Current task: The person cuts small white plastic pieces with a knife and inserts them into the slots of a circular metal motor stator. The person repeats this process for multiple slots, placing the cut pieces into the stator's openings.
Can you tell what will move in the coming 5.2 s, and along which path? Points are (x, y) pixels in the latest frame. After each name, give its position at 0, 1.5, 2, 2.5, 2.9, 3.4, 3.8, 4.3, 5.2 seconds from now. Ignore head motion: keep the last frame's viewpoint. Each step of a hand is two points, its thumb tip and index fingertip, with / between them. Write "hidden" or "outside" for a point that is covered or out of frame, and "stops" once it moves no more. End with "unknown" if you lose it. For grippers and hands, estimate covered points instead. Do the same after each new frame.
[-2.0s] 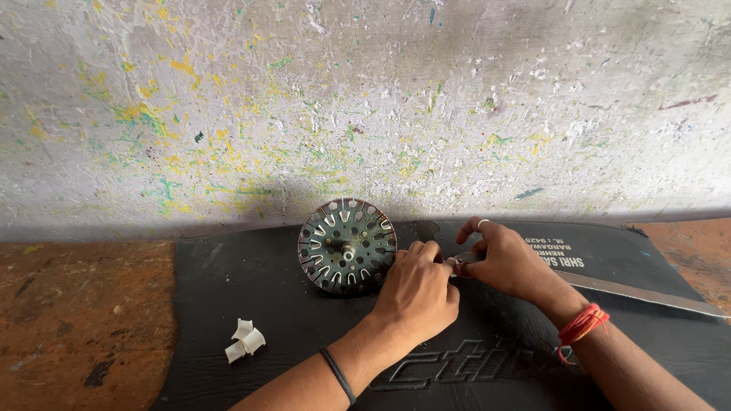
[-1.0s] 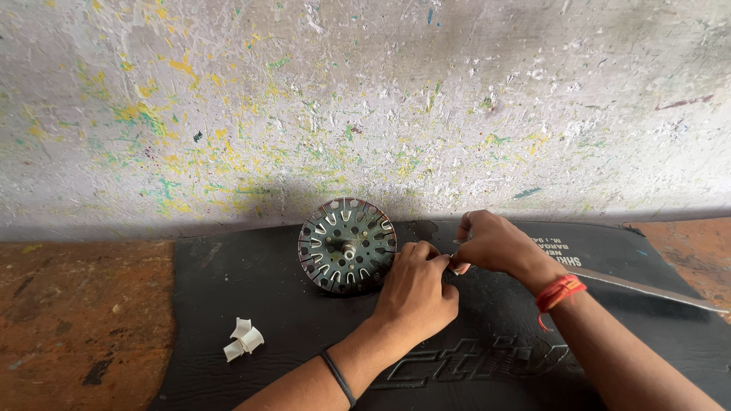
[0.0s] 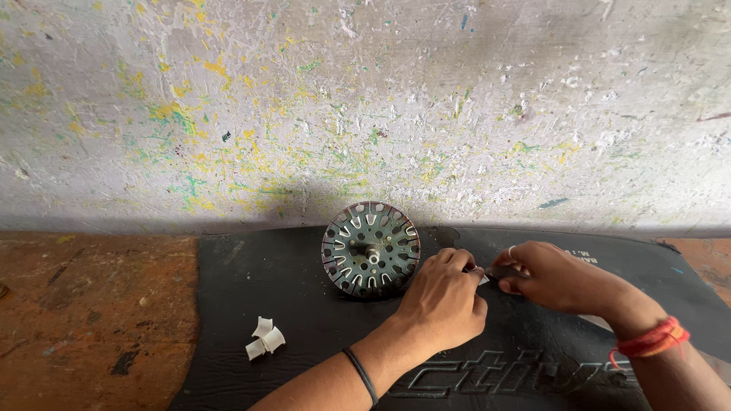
long flat metal knife blade: (600, 323) (621, 267) (623, 251) (629, 255) (626, 262) (622, 247) (621, 246) (620, 249) (626, 272)
left hand: (476, 300)/(478, 272) (472, 299)/(475, 276) (473, 298)/(475, 273) (474, 299)/(474, 274) (474, 299)/(475, 272) (477, 303)/(474, 272) (495, 324)/(489, 284) (495, 324)/(480, 294) (493, 320)/(483, 287)
right hand: (494, 282)/(488, 264) (510, 275)/(495, 268) (505, 276)/(489, 264) (501, 276)/(490, 264) (502, 279)/(493, 266) (501, 278)/(490, 265) (503, 272)/(491, 263) (503, 274)/(491, 265) (493, 260)/(485, 247)

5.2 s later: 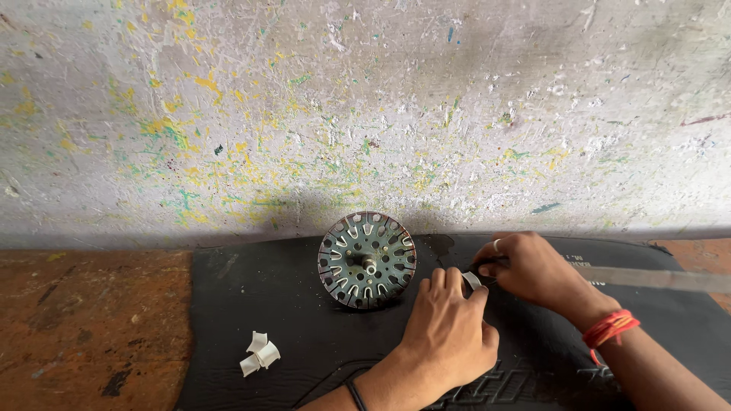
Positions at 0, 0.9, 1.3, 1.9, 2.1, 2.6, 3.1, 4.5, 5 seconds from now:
long flat metal knife blade: (611, 276) (636, 306) (639, 315) (627, 296) (615, 271) (614, 260) (615, 281) (587, 283) (587, 283)
small white plastic piece: (472, 281) (474, 280) (470, 276) (470, 286) (468, 283) (471, 286) (470, 287) (444, 279) (432, 276)
left hand: (484, 329)/(473, 296) (470, 288)/(462, 280) (456, 287)/(460, 276) (460, 293)/(457, 293) (455, 297)/(457, 288) (462, 302)/(449, 301) (463, 304)/(451, 302) (367, 207)/(373, 207) (359, 208)/(374, 211)
right hand: (482, 268)/(475, 255) (485, 262)/(494, 252) (486, 257)/(490, 248) (486, 266)/(475, 252) (478, 280)/(465, 264) (481, 294)/(463, 271) (481, 294)/(493, 289) (454, 276)/(438, 269) (440, 288)/(434, 268)

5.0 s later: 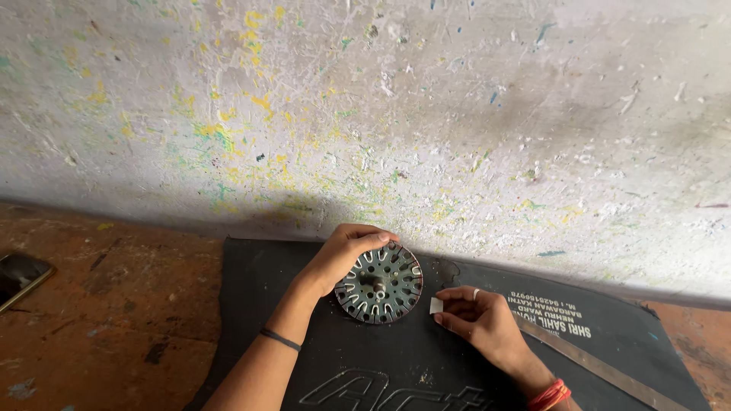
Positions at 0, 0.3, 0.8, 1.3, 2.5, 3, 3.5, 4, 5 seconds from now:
small white plastic piece: (436, 306) (439, 246) (400, 266) (394, 265) (395, 264) (392, 267) (389, 269) (394, 264) hidden
left hand: (385, 239)/(397, 242) (386, 241)/(394, 248) (387, 241)/(400, 247) (392, 264)/(403, 249) (395, 262)/(401, 251) (390, 264)/(397, 253) (384, 266)/(398, 256) (385, 264)/(398, 252) (393, 268)/(399, 249)
right hand: (441, 318)/(439, 298) (442, 245)/(442, 244) (402, 270)/(410, 268) (396, 269)/(411, 266) (395, 271)/(411, 259) (388, 276)/(411, 249) (391, 272)/(409, 251) (401, 271)/(403, 256) (388, 286)/(392, 265)

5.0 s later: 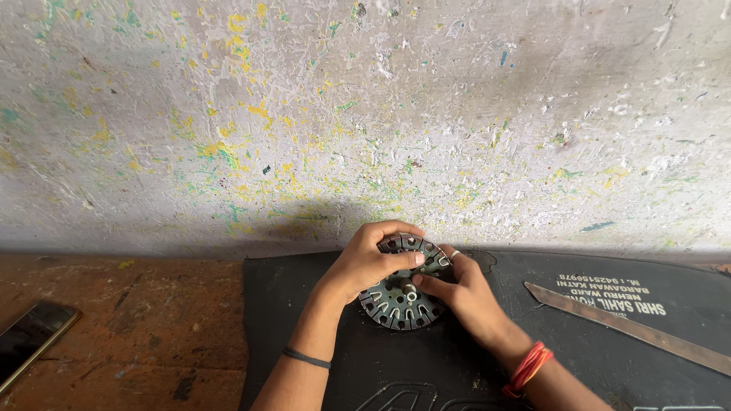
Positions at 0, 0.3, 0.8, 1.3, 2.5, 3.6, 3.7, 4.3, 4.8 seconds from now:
circular metal motor stator: (404, 282) (400, 282) (395, 282) (383, 278) (396, 276) (410, 266) stops
long flat metal knife blade: (640, 331) (640, 331) (640, 331) (640, 331) (640, 331) (640, 331) (640, 331) (700, 364) (715, 366)
small white plastic piece: hidden hidden (316, 371) (345, 344) hidden (488, 295) (489, 292) (493, 294) (497, 299)
left hand: (419, 260)/(423, 239) (414, 259)/(414, 243) (388, 239)/(395, 244) (385, 228)/(395, 223) (471, 295)/(482, 285) (475, 299)/(471, 293) (477, 302)/(471, 297) (492, 296)/(487, 291) (491, 299)/(491, 300)
right hand: (418, 280)/(419, 257) (418, 277)/(429, 240) (345, 381)/(335, 357) (359, 358)/(353, 343) (485, 300)/(489, 296) (493, 293)/(498, 298) (491, 297)/(502, 298) (530, 296)/(539, 274) (542, 296)/(549, 289)

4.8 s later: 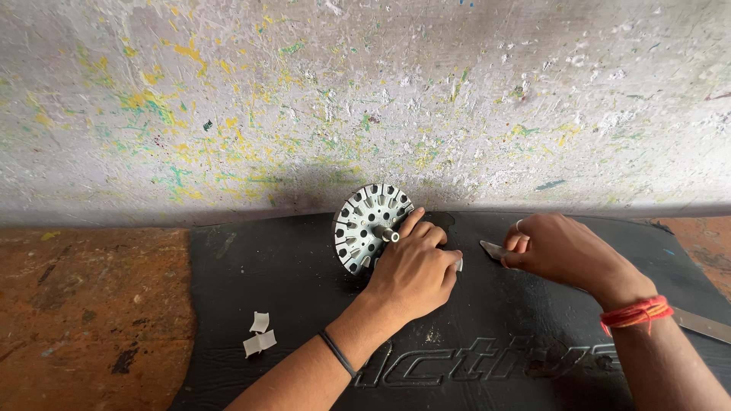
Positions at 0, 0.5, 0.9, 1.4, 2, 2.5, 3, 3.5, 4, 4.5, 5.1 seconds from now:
long flat metal knife blade: (682, 320) (657, 310) (695, 310) (655, 287) (617, 275) (601, 266) (605, 274) (596, 271) (588, 275) (589, 296) (601, 286)
left hand: (453, 264)/(454, 266) (457, 264)/(452, 269) (455, 265)/(454, 267) (448, 258)/(452, 261) (456, 260)/(446, 262) (453, 263)/(448, 264) (452, 264)/(449, 266) (436, 270)/(453, 270) (439, 274)/(444, 277) (441, 274)/(445, 277) (440, 262)/(446, 258)
right hand: (504, 259)/(511, 252) (507, 262)/(510, 253) (510, 285)/(493, 259) (488, 255)/(486, 250) (465, 255)/(477, 248) (462, 261)/(474, 253) (460, 257)/(479, 253) (464, 258)/(479, 253) (465, 257)/(480, 254) (469, 251)/(488, 253) (474, 242)/(484, 242)

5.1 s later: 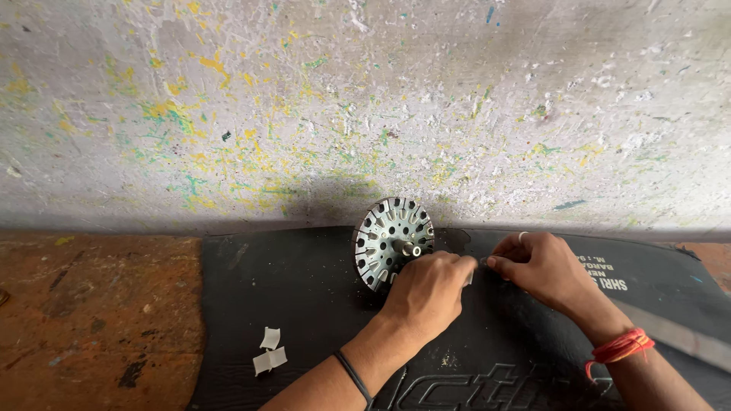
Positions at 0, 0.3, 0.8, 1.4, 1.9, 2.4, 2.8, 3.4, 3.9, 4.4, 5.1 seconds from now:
long flat metal knife blade: (640, 320) (628, 293) (616, 274) (611, 270) (630, 297) (644, 305) (641, 309) (643, 311) (632, 302) stops
small white plastic piece: (469, 276) (468, 272) (469, 270) hidden hidden (469, 266) stops
left hand: (456, 280)/(462, 276) (463, 279)/(460, 277) (456, 284)/(460, 276) (463, 290)/(463, 236) (452, 287)/(469, 255) (466, 271)/(464, 262) (461, 269)/(457, 263) (462, 269)/(459, 267) (458, 290)/(448, 285) (460, 295)/(453, 285) (459, 298)/(452, 289)
right hand: (490, 260)/(499, 260) (483, 271)/(489, 261) (479, 273)/(480, 260) (483, 276)/(482, 266) (492, 268)/(499, 261) (492, 259)/(503, 255) (488, 262)/(500, 257) (488, 260)/(500, 255) (479, 266)/(484, 256) (475, 267)/(480, 259) (477, 269)/(478, 260)

